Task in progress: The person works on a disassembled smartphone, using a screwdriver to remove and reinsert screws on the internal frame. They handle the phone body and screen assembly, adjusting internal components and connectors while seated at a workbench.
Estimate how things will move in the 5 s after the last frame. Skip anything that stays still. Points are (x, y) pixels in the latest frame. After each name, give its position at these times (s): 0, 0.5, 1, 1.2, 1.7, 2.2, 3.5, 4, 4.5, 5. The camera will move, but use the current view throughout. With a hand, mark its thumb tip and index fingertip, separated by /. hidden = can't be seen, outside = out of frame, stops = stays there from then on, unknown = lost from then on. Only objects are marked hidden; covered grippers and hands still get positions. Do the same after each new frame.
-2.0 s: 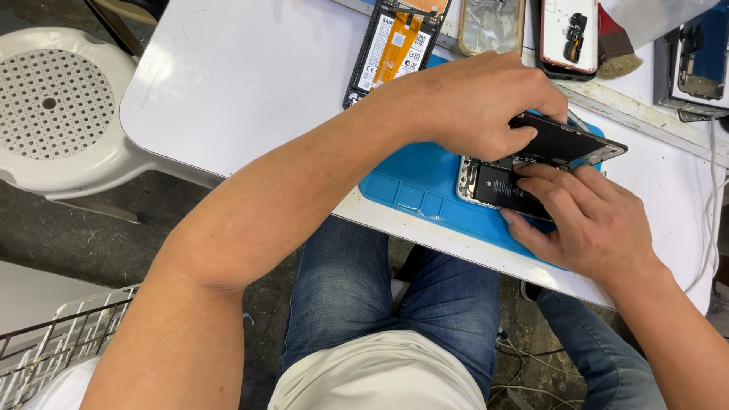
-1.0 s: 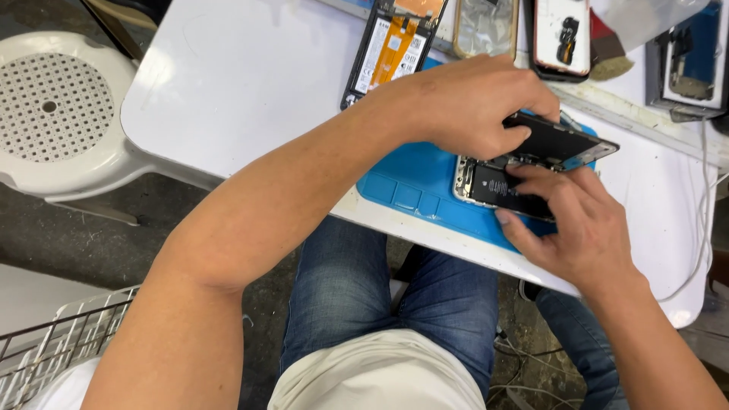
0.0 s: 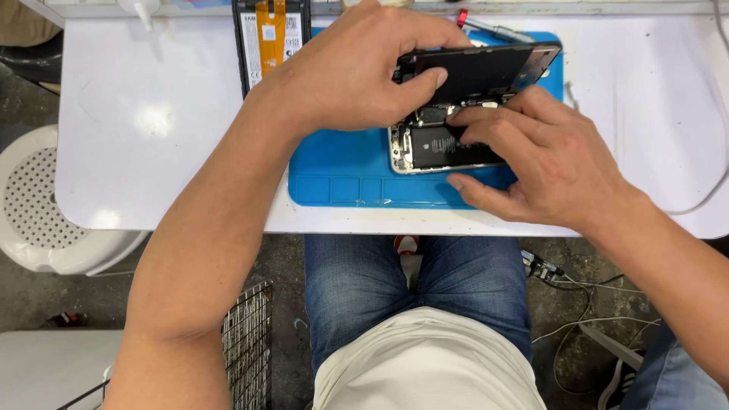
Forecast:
left hand: (439, 73)/(466, 61) (442, 68)/(467, 51) (440, 67)/(466, 40) (443, 69)/(472, 46) (441, 67)/(472, 47) (440, 68)/(469, 53) (448, 87)/(421, 100) (446, 88)/(434, 101) (449, 85)/(418, 100) (451, 80)/(408, 93)
right hand: (449, 175)/(474, 142) (448, 178)/(470, 134) (453, 172)/(477, 139) (452, 173)/(473, 134) (450, 172)/(467, 130) (465, 161)/(489, 125) outside outside outside outside

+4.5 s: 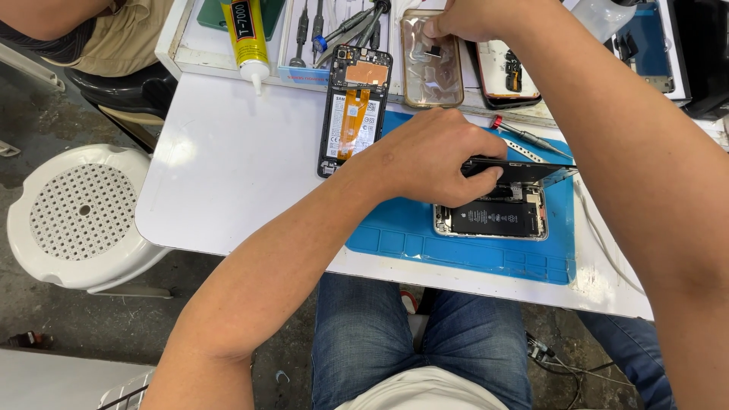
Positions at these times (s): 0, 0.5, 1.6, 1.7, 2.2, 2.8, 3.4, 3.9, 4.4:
black phone screen assembly: (518, 172) (520, 170) (517, 171) (514, 166) (527, 153) (522, 147) (529, 148) (528, 149) (542, 143)
small dark metal connector bracket: (434, 28) outside (536, 193) (545, 213) (539, 207) hidden hidden hidden hidden
left hand: (496, 171)/(468, 178) (498, 168)/(463, 172) (500, 168)/(501, 161) (500, 161)/(494, 161) (509, 151)/(517, 135) (503, 139)/(517, 136) (513, 142)/(527, 137) (517, 148)/(519, 143) (524, 137)/(526, 127)
right hand: (426, 28)/(455, 35) (444, 12)/(455, 23) (562, 222)/(553, 218) (568, 221)/(560, 215) (547, 219)/(546, 216) (551, 215)/(539, 217) (551, 215)/(542, 218) (556, 219)/(553, 209) (565, 207)/(559, 205)

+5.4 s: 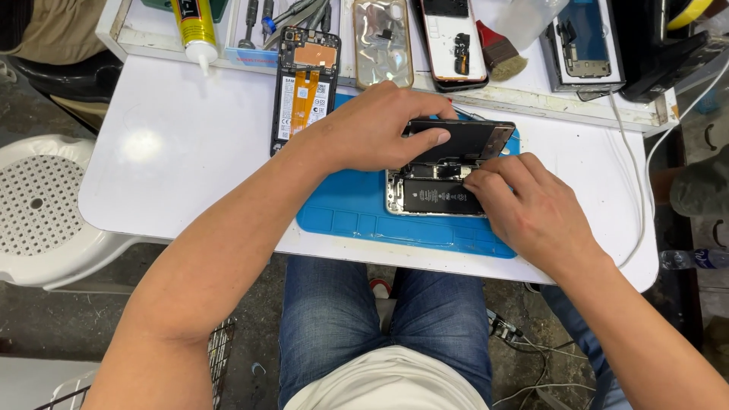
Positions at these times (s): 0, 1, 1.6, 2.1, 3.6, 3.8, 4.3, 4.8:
small dark metal connector bracket: (464, 182) (452, 172) stops
right hand: (478, 182)/(474, 178) (485, 185)/(466, 180) (465, 206)/(456, 182) (468, 205)/(458, 184) (475, 204)/(464, 181) (504, 190)/(494, 177) (519, 26)/(510, 27) outside

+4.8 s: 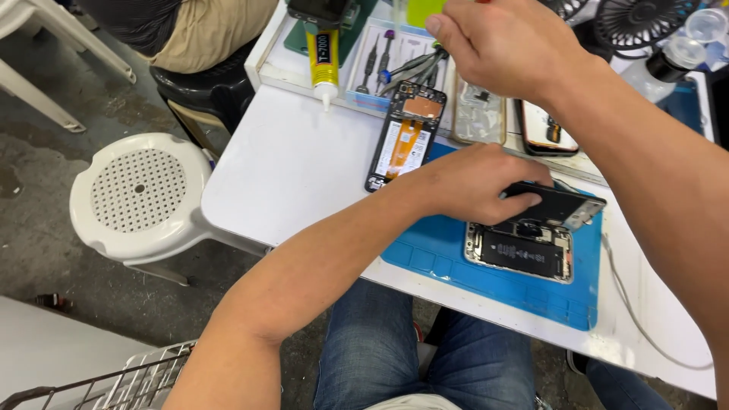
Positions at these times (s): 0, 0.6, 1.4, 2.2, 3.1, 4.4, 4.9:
black phone screen assembly: (552, 206) (558, 204) (565, 206) (563, 206) (555, 192) (562, 196) (560, 195)
blue-capped precision screwdriver: (409, 66) (409, 51) (547, 55) (605, 64) (701, 151) (653, 149) (656, 150)
left hand: (537, 200)/(550, 189) (538, 200)/(548, 193) (543, 203)/(561, 196) (546, 203)/(562, 197) (550, 183)/(569, 167) (563, 179)/(567, 170) (562, 178)/(566, 171)
right hand: (438, 25)/(472, 44) (423, 53)/(407, 38) (526, 74)/(558, 1) (572, 78)/outside (674, 155)/outside (622, 147)/(706, 112) (627, 147)/(710, 106)

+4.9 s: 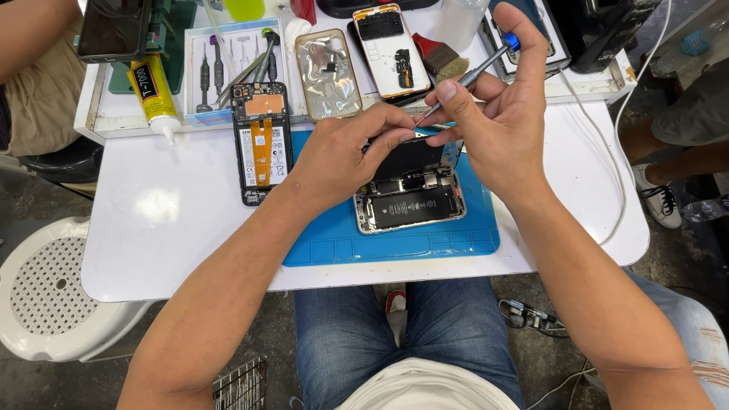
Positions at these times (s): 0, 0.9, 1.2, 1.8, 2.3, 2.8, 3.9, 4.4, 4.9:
blue-capped precision screwdriver: (467, 80) (474, 140) (462, 148) (458, 148) (456, 149) (448, 161) (449, 158) (450, 156) (442, 161)
right hand: (443, 86)/(496, 18) (456, 145)/(497, 88) (445, 153)/(485, 96) (443, 154)/(480, 98) (439, 155)/(476, 101) (438, 172)/(464, 121) (441, 168)/(464, 113) (438, 166)/(464, 111) (425, 164)/(448, 126)

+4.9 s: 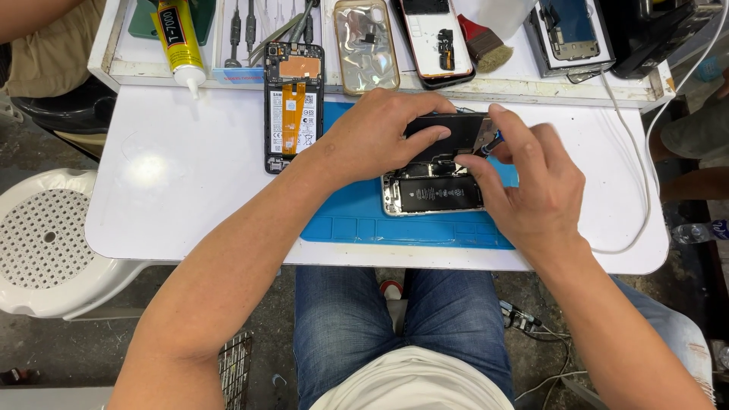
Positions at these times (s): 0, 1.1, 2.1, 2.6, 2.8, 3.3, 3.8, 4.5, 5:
blue-capped precision screwdriver: (483, 149) (494, 151) (482, 159) (481, 156) (514, 148) outside outside (533, 39) (523, 79)
left hand: (447, 132)/(454, 109) (446, 129)/(452, 114) (439, 120)/(445, 110) (440, 121)/(447, 110) (436, 119)/(443, 109) (445, 142)/(457, 132) (440, 145)/(455, 133) (445, 129)/(449, 103) (452, 131)/(451, 113)
right hand: (463, 150)/(497, 113) (485, 143)/(502, 114) (463, 167)/(505, 129) (464, 166)/(507, 120) (484, 156)/(543, 107) (412, 6)/outside (364, 6)/outside (504, 48)/outside (502, 80)/(569, 23)

